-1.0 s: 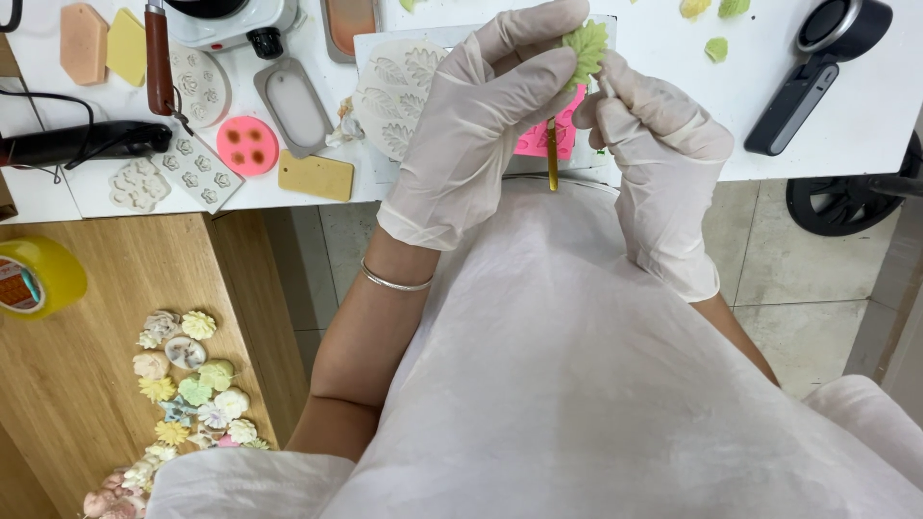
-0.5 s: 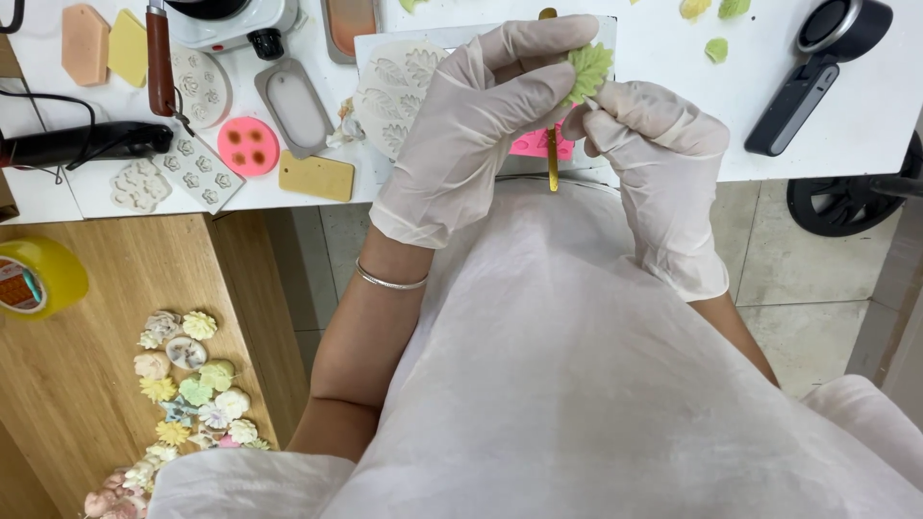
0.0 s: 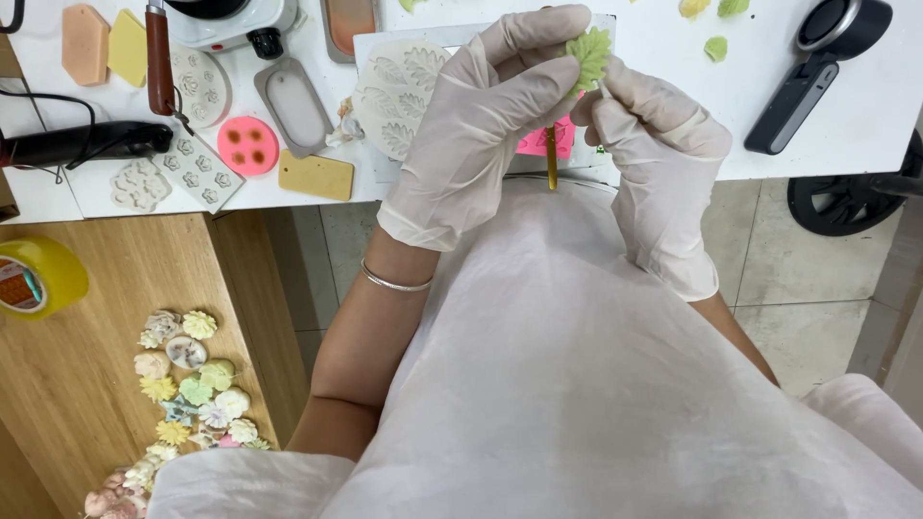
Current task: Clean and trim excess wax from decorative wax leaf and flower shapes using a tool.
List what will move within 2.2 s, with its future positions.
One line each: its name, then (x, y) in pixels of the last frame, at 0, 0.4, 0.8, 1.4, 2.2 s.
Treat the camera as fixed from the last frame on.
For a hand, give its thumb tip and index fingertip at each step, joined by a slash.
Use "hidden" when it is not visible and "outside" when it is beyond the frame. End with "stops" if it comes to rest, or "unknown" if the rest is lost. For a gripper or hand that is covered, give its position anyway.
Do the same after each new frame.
left hand: (561, 74)/(574, 28) (554, 61)/(559, 8) (563, 67)/(563, 13) (564, 66)/(570, 17) (566, 74)/(572, 25)

